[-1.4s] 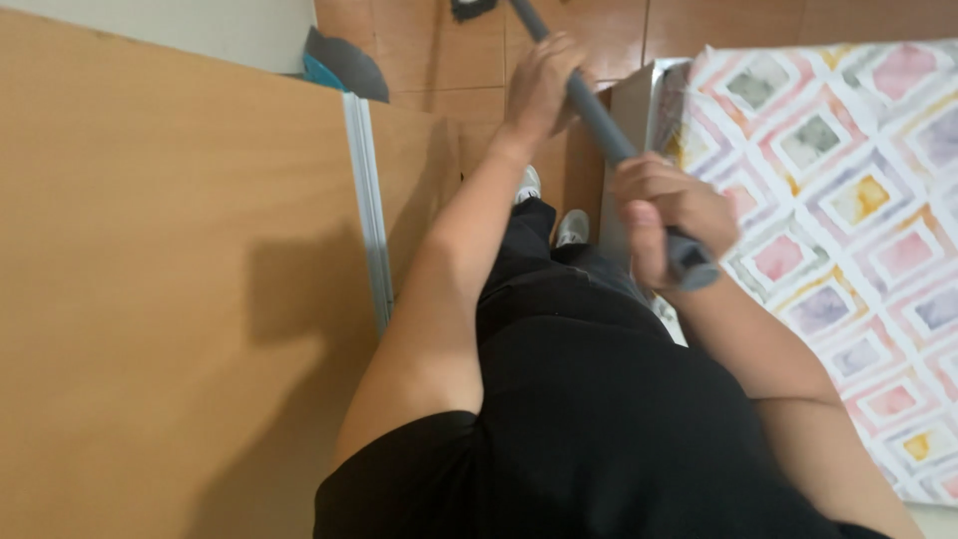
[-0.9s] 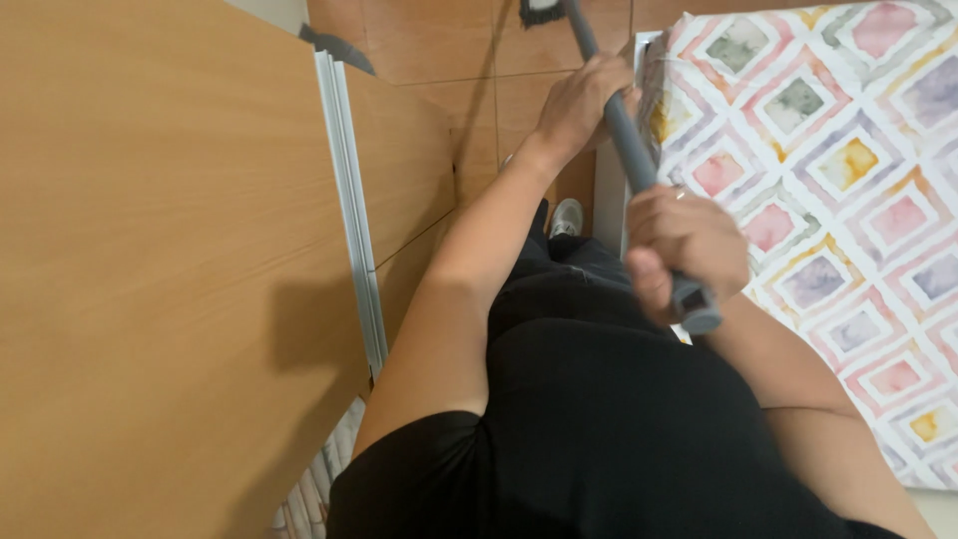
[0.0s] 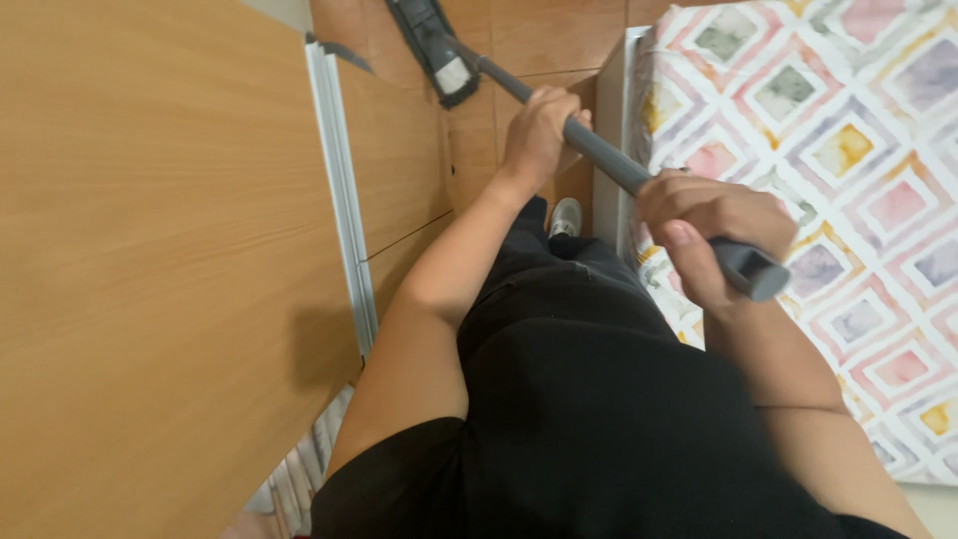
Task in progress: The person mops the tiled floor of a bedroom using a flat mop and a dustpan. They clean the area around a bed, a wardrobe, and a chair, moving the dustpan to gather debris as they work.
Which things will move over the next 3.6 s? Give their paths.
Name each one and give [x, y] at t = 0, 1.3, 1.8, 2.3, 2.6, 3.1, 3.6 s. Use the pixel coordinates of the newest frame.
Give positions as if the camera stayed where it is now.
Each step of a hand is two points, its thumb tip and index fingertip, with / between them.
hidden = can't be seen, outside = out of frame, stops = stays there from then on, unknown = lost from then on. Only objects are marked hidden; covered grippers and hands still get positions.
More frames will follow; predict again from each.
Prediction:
flat mop with grey handle: [576, 135] outside outside outside outside outside [149, 41]
left hand: [583, 111]/[570, 130] outside outside outside outside outside outside
right hand: [662, 221]/[679, 241] outside outside outside outside outside outside

